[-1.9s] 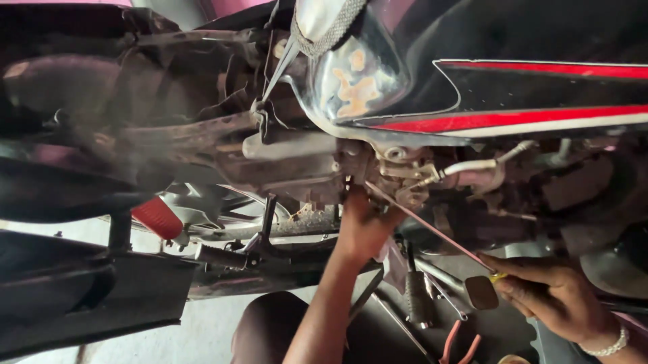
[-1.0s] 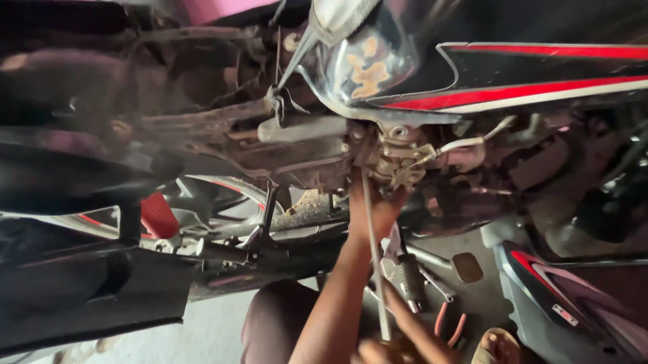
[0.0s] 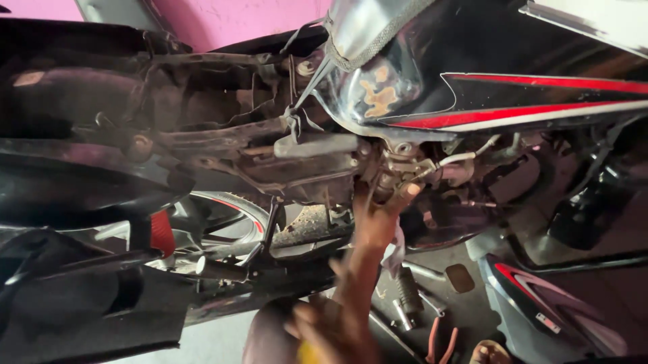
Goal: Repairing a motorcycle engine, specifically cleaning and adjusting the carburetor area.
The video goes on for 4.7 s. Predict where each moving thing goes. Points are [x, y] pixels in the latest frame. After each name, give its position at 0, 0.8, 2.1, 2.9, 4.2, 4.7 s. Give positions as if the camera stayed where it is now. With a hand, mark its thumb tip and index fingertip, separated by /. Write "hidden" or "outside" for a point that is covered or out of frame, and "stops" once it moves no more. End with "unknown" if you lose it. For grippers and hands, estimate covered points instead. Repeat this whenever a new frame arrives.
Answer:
yellow-handled long screwdriver: hidden [427, 262] [440, 228] [429, 223] [312, 256] [276, 232]
left hand: [414, 186]/[396, 154] [386, 192]/[373, 196] [381, 197]/[364, 190] [372, 208]/[371, 183] [277, 359]/[262, 342] [236, 273]/[217, 265]

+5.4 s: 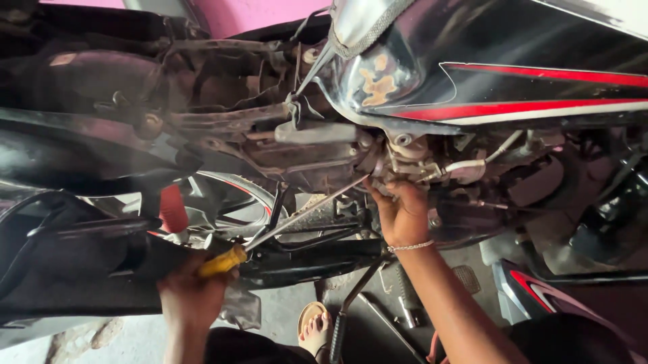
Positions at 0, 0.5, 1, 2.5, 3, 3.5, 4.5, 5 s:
yellow-handled long screwdriver: [278, 227] [290, 250] [370, 231] hidden hidden hidden hidden hidden
metal carburetor: [409, 167] [396, 170] [399, 176] [430, 157] [437, 161] [438, 158] [427, 174] [429, 189]
left hand: [233, 270]/[214, 256] [232, 286]/[222, 274] [274, 283]/[262, 271] [377, 159]/[397, 150] [390, 153]/[399, 135] [383, 150]/[399, 132] [387, 164]/[404, 150] [380, 179]/[391, 172]
right hand: [393, 188]/[397, 173] [393, 194]/[395, 181] [394, 203]/[396, 204] unknown

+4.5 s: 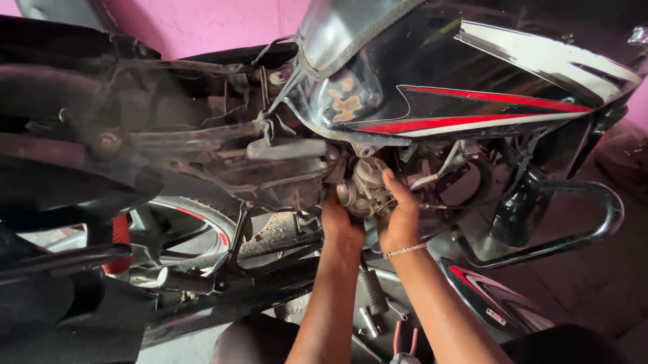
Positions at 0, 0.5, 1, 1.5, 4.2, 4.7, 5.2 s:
metal carburetor: [367, 188] [371, 201] [392, 200] [375, 198] [374, 187] [379, 187] [379, 182]
white cloth rag: [405, 360] [405, 360] [405, 360] [405, 360] [413, 344] [389, 248] [387, 217]
left hand: [332, 181]/[346, 167] [326, 196]/[336, 189] [338, 227]/[342, 218] [358, 225]/[352, 215] outside/[438, 345] [404, 251]/[396, 228] [386, 217]/[388, 205]
right hand: [388, 174]/[378, 165] [403, 187]/[379, 180] [422, 173]/[386, 174] [394, 169]/[372, 176] [396, 166]/[384, 162] stops

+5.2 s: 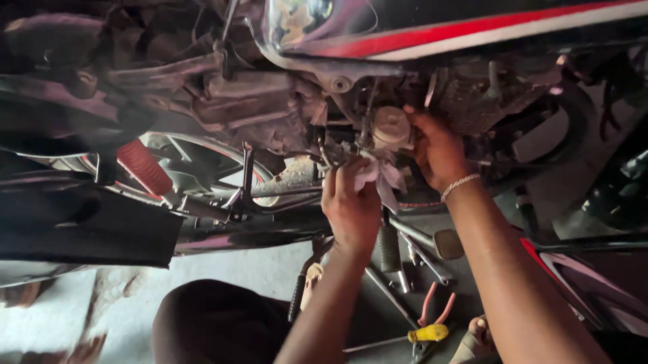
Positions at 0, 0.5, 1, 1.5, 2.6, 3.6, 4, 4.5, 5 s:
white cloth rag: [379, 177] [411, 185] [414, 285] [354, 248] [387, 288] [379, 284] [379, 276] [341, 225] [348, 228]
left hand: [366, 177]/[364, 162] [389, 173]/[386, 170] [414, 250]/[414, 236] [361, 222]/[363, 220] [402, 279]/[391, 268] [394, 290]/[386, 272] [399, 282]/[389, 238] [369, 214]/[358, 161] [356, 202]/[360, 145]
right hand: [415, 115]/[404, 113] [422, 114]/[412, 112] [416, 111]/[406, 110] [417, 112]/[403, 112] [410, 112]/[399, 110] [418, 105]/[398, 108] [417, 104]/[397, 108] [415, 109]/[397, 109] [398, 114]/[385, 109]

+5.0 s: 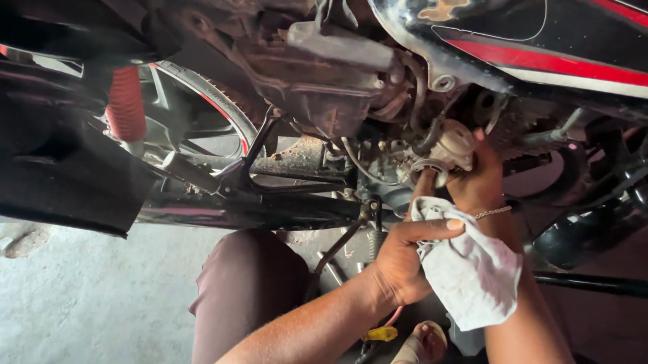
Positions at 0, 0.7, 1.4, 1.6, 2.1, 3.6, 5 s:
white cloth rag: [468, 265] [441, 278] [425, 284] [419, 254] [423, 286] [432, 186] [427, 174]
left hand: [456, 231]/[437, 162] [462, 303]/[443, 261] [426, 256]/[421, 247] [401, 211]/[422, 219] [414, 246]/[434, 254] [442, 232]/[446, 212] [431, 215]/[439, 203]
right hand: [469, 139]/[449, 127] [484, 128]/[454, 120] [479, 128]/[451, 120] [481, 130]/[451, 122] [488, 136]/[456, 129] [476, 147]/[457, 143] [477, 144]/[455, 140]

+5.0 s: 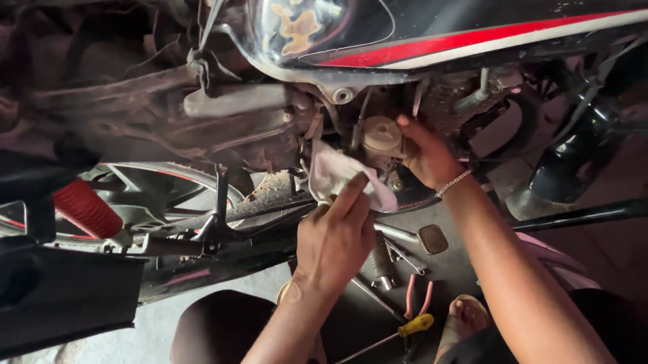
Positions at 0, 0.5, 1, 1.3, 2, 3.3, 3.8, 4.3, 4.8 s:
metal carburetor: [380, 146] [381, 145] [381, 141] [381, 140] [375, 142] [387, 143] [405, 126] [395, 138] [406, 139]
white cloth rag: [346, 178] [360, 176] [398, 184] [397, 208] [381, 274] [399, 210] [436, 190] [483, 270] [411, 239]
left hand: [364, 215]/[366, 202] [361, 202]/[375, 178] [384, 183]/[384, 170] [373, 178]/[386, 171] [371, 261]/[368, 248] [373, 175]/[370, 186] [421, 172]/[440, 165] [477, 247]/[470, 249] [396, 221]/[395, 220]
right hand: [403, 120]/[384, 123] [406, 118]/[385, 121] [404, 116]/[394, 112] [405, 115]/[395, 108] [402, 111]/[388, 108] [412, 112]/[393, 113] [431, 104]/[413, 106] [428, 105]/[406, 104] [439, 110]/[415, 105]

